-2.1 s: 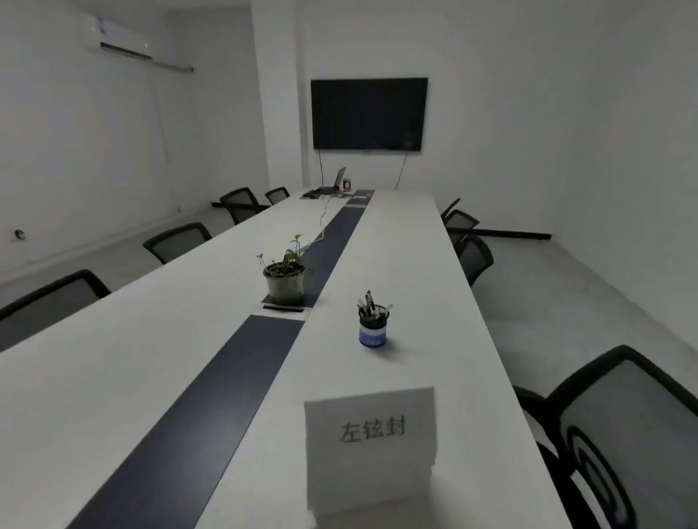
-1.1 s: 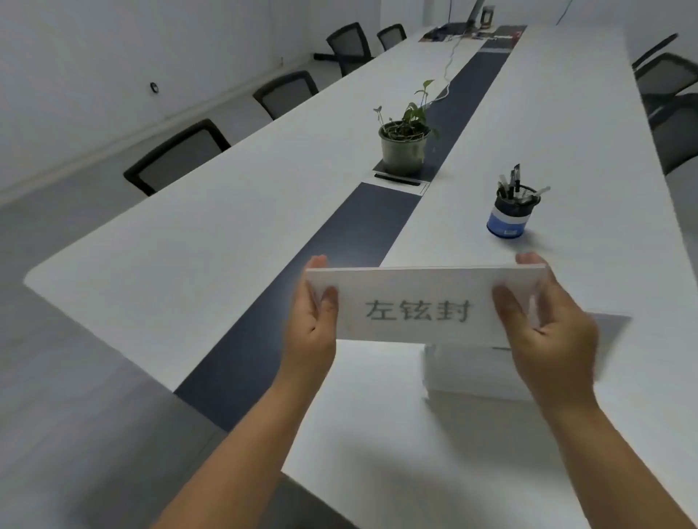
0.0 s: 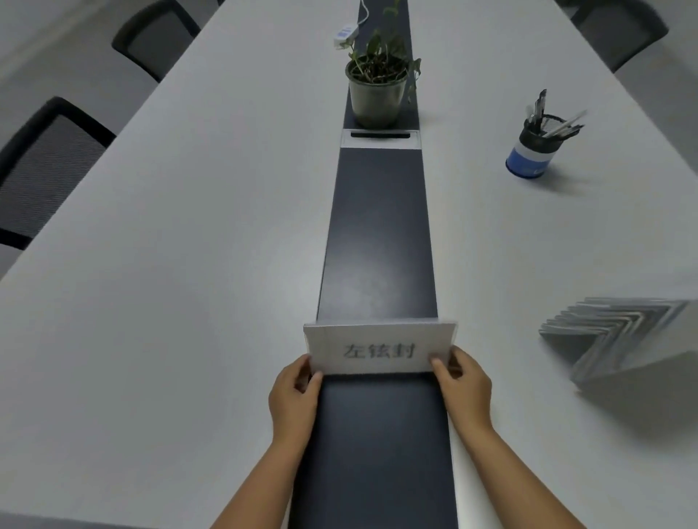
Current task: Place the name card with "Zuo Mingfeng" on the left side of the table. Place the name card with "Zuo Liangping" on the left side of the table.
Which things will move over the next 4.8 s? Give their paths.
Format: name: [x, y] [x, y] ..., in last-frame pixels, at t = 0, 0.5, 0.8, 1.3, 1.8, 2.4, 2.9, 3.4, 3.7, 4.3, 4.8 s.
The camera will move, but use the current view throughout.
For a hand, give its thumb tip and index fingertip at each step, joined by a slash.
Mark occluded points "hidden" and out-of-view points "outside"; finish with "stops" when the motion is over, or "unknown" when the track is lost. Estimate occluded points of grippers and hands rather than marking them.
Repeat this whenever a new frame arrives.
white name card 左铉封: [380, 349] [377, 337] [377, 337] [380, 337] [380, 333] [370, 327] stops
white name card 左亮平: [671, 300] [671, 300] [671, 300] [671, 300] [671, 300] [671, 300] [599, 313] [680, 337] outside outside outside
stack of folded white name cards: [622, 336] [622, 336] [622, 336] [622, 336] [622, 336] [622, 336] [623, 336] outside outside outside outside
left hand: [321, 372]/[318, 351] [319, 350]/[318, 339] [319, 353]/[319, 341] [322, 351]/[327, 343] [322, 347]/[327, 342] [470, 442]/[474, 408] [674, 325]/[607, 288] outside outside outside outside
right hand: [432, 356]/[433, 349] [432, 359]/[436, 358] [432, 357]/[435, 356] [434, 361]/[439, 359] [434, 359]/[440, 356] [663, 459]/[665, 444] outside outside outside outside outside

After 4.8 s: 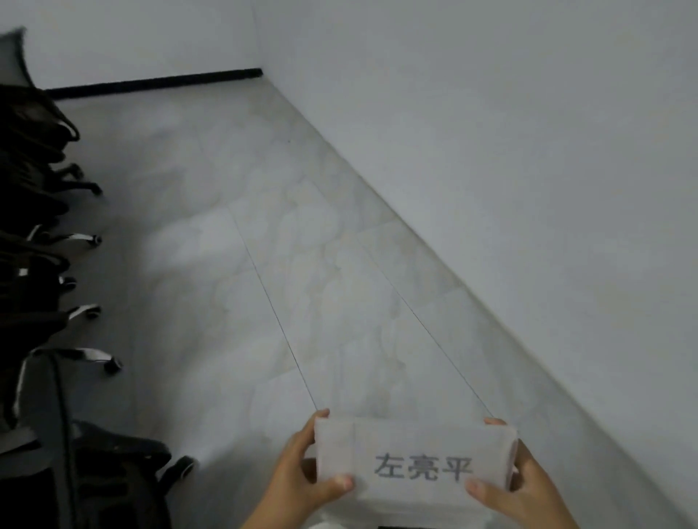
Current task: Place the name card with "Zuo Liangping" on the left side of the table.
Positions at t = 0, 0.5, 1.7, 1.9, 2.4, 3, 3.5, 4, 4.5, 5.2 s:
white name card 左亮平: [418, 465] [275, 271] outside outside outside outside outside outside outside outside
stack of folded white name cards: [414, 494] [289, 300] outside outside outside outside stops
left hand: [359, 503]/[326, 412] [257, 290]/[213, 284] outside outside outside unknown
right hand: outside/[476, 436] [302, 252]/[289, 223] outside outside outside outside outside outside outside outside

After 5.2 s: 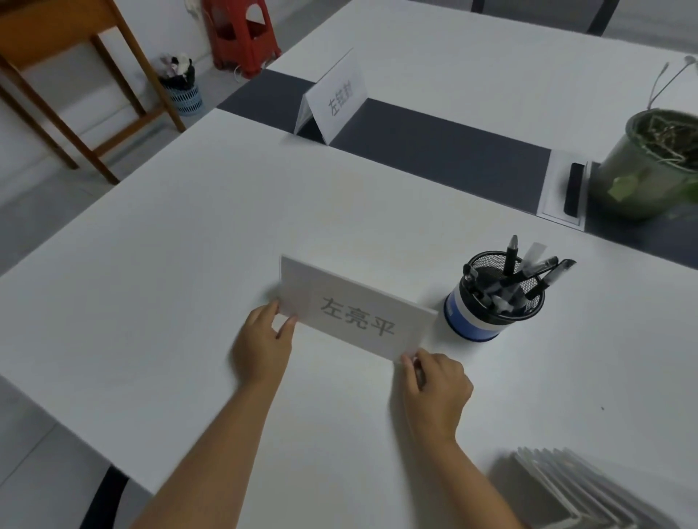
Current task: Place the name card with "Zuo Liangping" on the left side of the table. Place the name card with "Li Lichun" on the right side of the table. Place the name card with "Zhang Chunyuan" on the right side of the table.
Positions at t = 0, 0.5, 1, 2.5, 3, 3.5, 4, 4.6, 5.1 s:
white name card 李利春: [649, 491] [649, 491] [649, 491] outside outside outside outside outside outside
left hand: [291, 315]/[275, 299] [289, 313]/[274, 298] [291, 366]/[278, 338] outside outside outside outside outside outside
right hand: [411, 356]/[414, 379] [408, 353]/[409, 370] [399, 383]/[414, 362] outside outside outside outside outside outside

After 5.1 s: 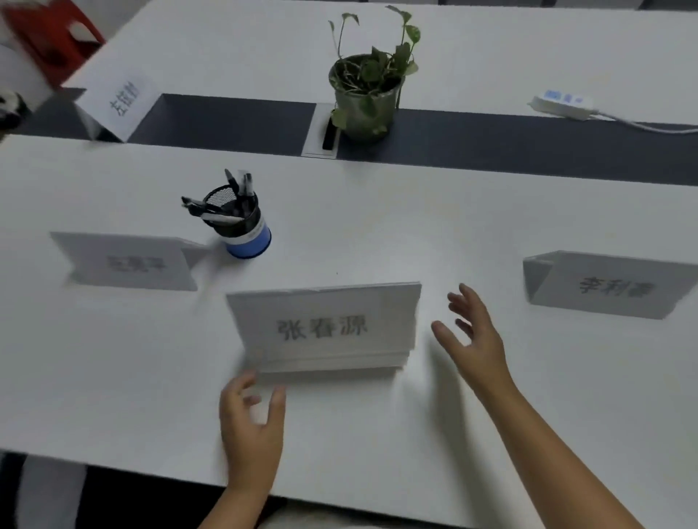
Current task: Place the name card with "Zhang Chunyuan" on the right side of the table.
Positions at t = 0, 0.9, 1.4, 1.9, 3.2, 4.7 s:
white name card 张春源: [324, 325] outside outside hidden hidden outside
stack of folded white name cards: [326, 349] outside outside outside outside outside
left hand: [292, 384]/[265, 366] outside outside outside outside outside
right hand: [430, 321]/[454, 282] outside unknown

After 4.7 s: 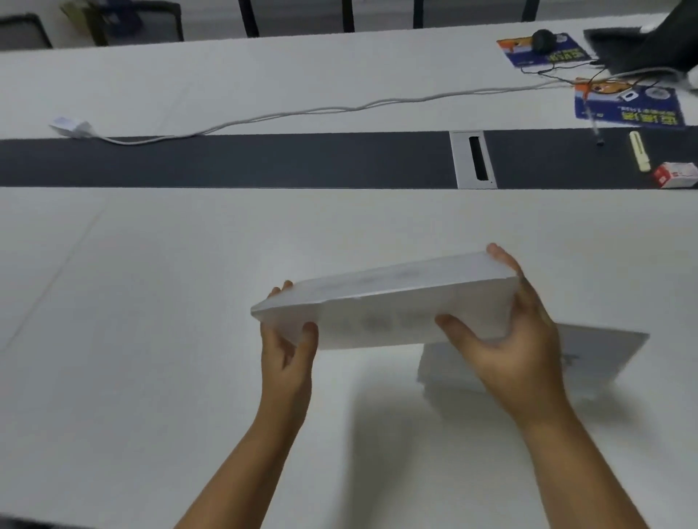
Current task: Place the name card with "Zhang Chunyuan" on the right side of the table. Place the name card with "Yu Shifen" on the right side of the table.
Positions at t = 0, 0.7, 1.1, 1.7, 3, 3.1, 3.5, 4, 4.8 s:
white name card 张春源: [382, 309] [263, 308] [267, 286] [264, 288] [251, 287] [252, 287] [239, 287] stops
white name card 余世芬: [578, 358] [578, 358] [578, 358] [578, 358] [578, 358] [578, 358] [578, 358] [578, 358] [468, 357]
left hand: [320, 326]/[295, 278] [213, 315]/[195, 293] [211, 302]/[204, 287] [205, 303]/[201, 291] [197, 305]/[187, 288] [197, 305]/[186, 289] [198, 337]/[180, 316] [444, 352]/[413, 297] [456, 321]/[451, 282]
right hand: [433, 313]/[484, 244] [297, 318]/[310, 294] [302, 300]/[311, 298] [304, 305]/[309, 308] [288, 304]/[300, 307] [290, 306]/[300, 307] [303, 346]/[326, 332] [585, 362]/[644, 326] [681, 398]/[622, 356]

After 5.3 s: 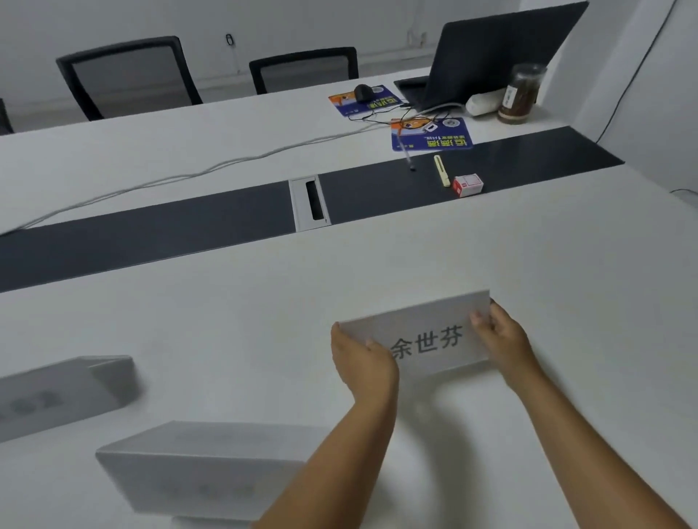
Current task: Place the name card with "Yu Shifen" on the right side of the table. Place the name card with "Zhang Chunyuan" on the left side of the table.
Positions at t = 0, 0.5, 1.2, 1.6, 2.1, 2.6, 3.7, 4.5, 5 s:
white name card 余世芬: [423, 340] [377, 315] [372, 301] [377, 298] [377, 298] [371, 308] [371, 308] hidden hidden
stack of folded white name cards: [213, 474] [213, 474] [213, 474] [213, 474] [213, 474] [213, 474] hidden hidden outside
left hand: [365, 344]/[341, 322] [328, 345]/[306, 326] [331, 341]/[313, 331] [332, 334]/[306, 315] [333, 335]/[304, 322] [297, 474]/[304, 473] outside unknown
right hand: [468, 311]/[461, 300] [422, 309]/[436, 294] [422, 315]/[430, 301] [427, 313]/[434, 304] [425, 312]/[439, 302] [406, 443]/[407, 423] unknown

